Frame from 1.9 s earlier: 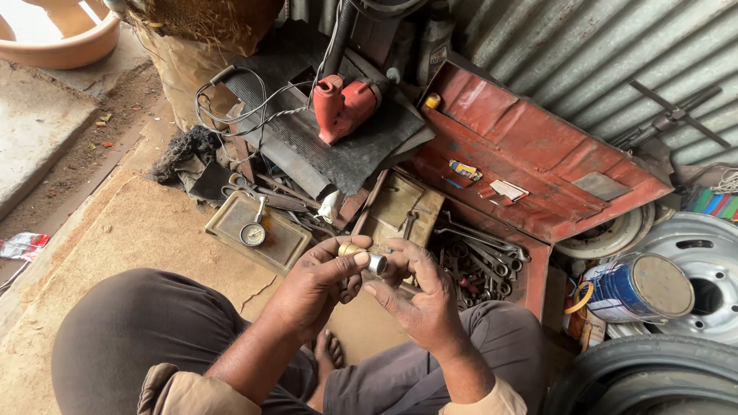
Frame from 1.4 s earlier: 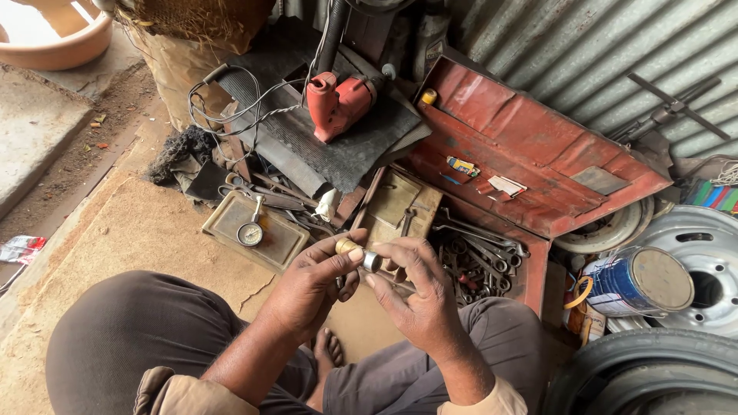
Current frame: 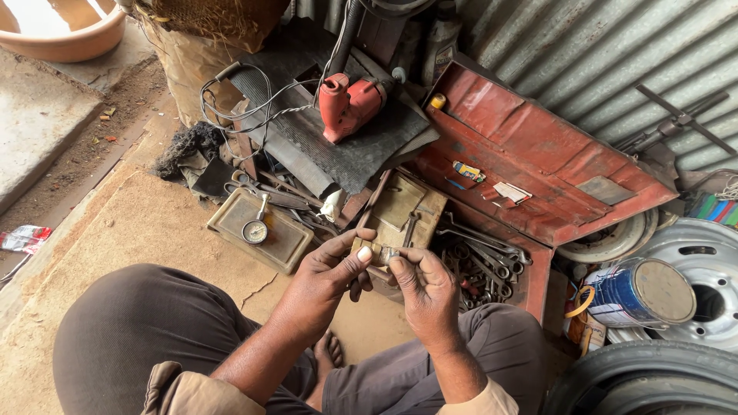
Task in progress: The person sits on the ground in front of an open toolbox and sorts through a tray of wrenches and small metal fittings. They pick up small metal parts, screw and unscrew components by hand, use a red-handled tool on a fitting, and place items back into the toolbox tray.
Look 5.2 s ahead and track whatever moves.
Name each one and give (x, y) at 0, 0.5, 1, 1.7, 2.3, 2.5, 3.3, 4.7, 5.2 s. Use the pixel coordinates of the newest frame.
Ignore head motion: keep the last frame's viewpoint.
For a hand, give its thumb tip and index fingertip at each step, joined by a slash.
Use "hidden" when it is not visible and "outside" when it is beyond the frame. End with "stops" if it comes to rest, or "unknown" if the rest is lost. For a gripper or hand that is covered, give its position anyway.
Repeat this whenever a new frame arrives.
brass valve with silver nut: (375, 252) (378, 257) (378, 256) (372, 257) (368, 255) (370, 260) (378, 256) (317, 269) (336, 274)
left hand: (364, 250)/(376, 236) (370, 256)/(378, 240) (371, 256)/(374, 245) (368, 253)/(372, 249) (352, 240)/(359, 258) (359, 245)/(367, 255) (365, 235)/(371, 258) (320, 232)/(328, 262) unknown
right hand: (396, 262)/(392, 255) (405, 253)/(387, 274) (388, 267)/(384, 260) (398, 262)/(380, 283) (390, 270)/(388, 248) (373, 276)/(381, 253) (409, 253)/(370, 264) (551, 256)/(545, 259) (555, 265)/(550, 267)

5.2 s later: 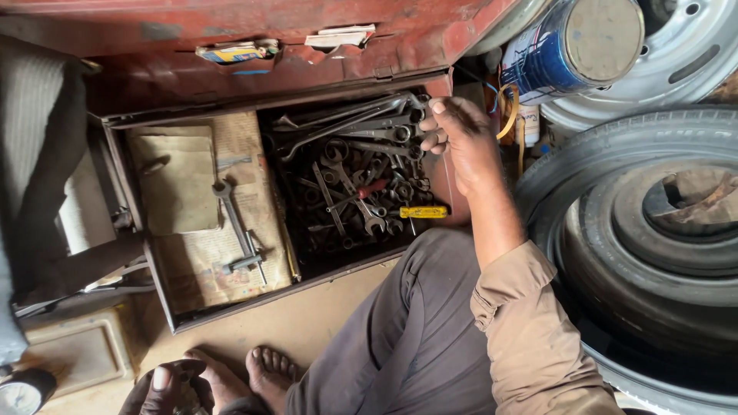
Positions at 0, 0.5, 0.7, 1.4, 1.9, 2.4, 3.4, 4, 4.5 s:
brass valve with silver nut: outside (212, 402) (223, 380) outside (279, 364) (274, 363) (235, 405) (254, 390) (268, 388)
small metal pipe fitting: hidden hidden hidden hidden hidden hidden (380, 214) (381, 210) (418, 179)
right hand: (439, 106)/(434, 107) (445, 109)/(427, 106) (444, 112)/(430, 116) (422, 135)/(416, 131) (396, 182)/(380, 166) (388, 185)/(393, 175) (400, 220)/(378, 190) (397, 214)/(389, 184) (419, 187)/(428, 138)

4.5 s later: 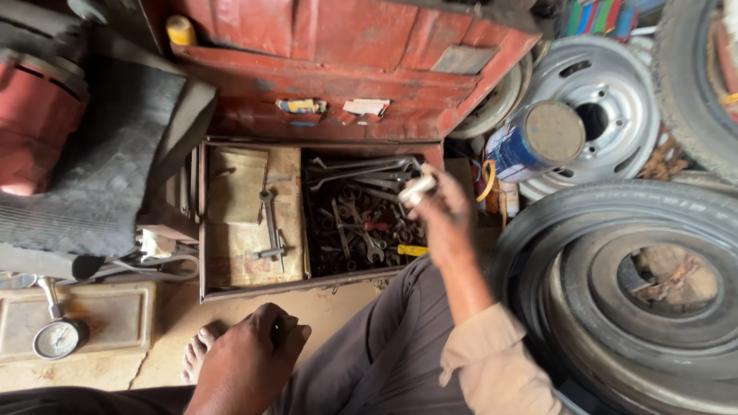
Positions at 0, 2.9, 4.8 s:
brass valve with silver nut: (284, 329) (283, 348) hidden
red-handled tool: (374, 226) (380, 255) (395, 203)
left hand: (303, 329)/(279, 330) (293, 376)/(278, 337) unknown
right hand: (417, 194)/(427, 164) (389, 272)/(379, 223) (416, 267)/(424, 256)

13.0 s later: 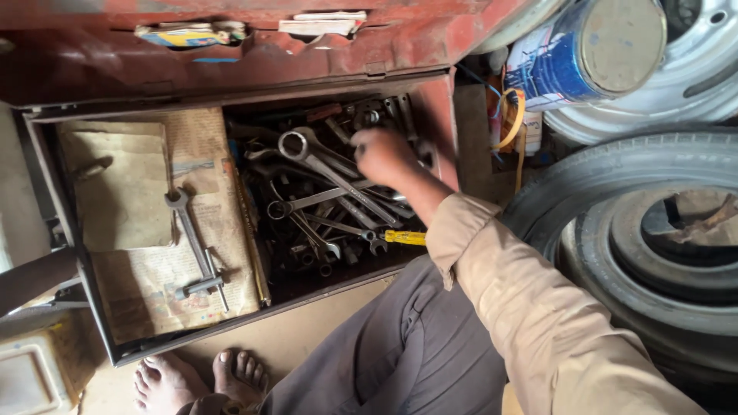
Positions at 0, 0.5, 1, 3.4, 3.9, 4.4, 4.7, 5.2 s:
hexagonal metal fitting: hidden hidden hidden hidden (421, 171) outside outside (255, 380)
right hand: (358, 156)/(350, 143) (365, 129)/(355, 118) (381, 119)/(373, 118) (453, 103)/(455, 107) (434, 179)/(417, 153) outside outside (288, 362)/(251, 361)

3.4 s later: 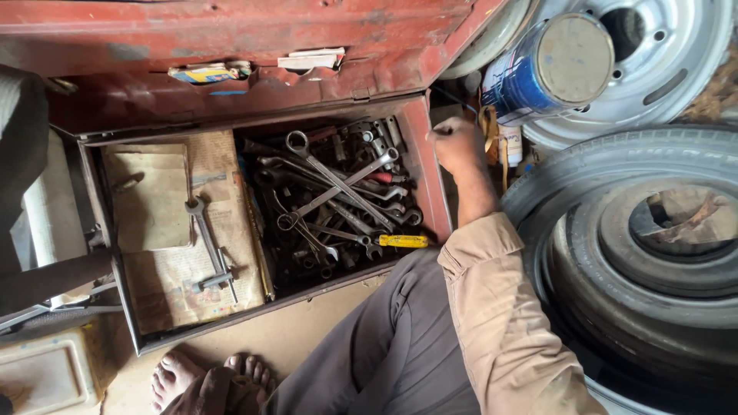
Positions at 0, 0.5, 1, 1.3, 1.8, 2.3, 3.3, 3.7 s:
brass valve with silver nut: hidden (239, 392) outside outside outside outside outside outside
hexagonal metal fitting: hidden (401, 173) (277, 375) (219, 375) (263, 324) (232, 347) (181, 397) outside
right hand: (440, 124)/(442, 127) (412, 177)/(398, 158) (303, 387)/(274, 348) (245, 366)/(200, 335) (288, 308)/(261, 306) (257, 331)/(238, 318) (218, 388)/(193, 366) (211, 366)/(203, 414)

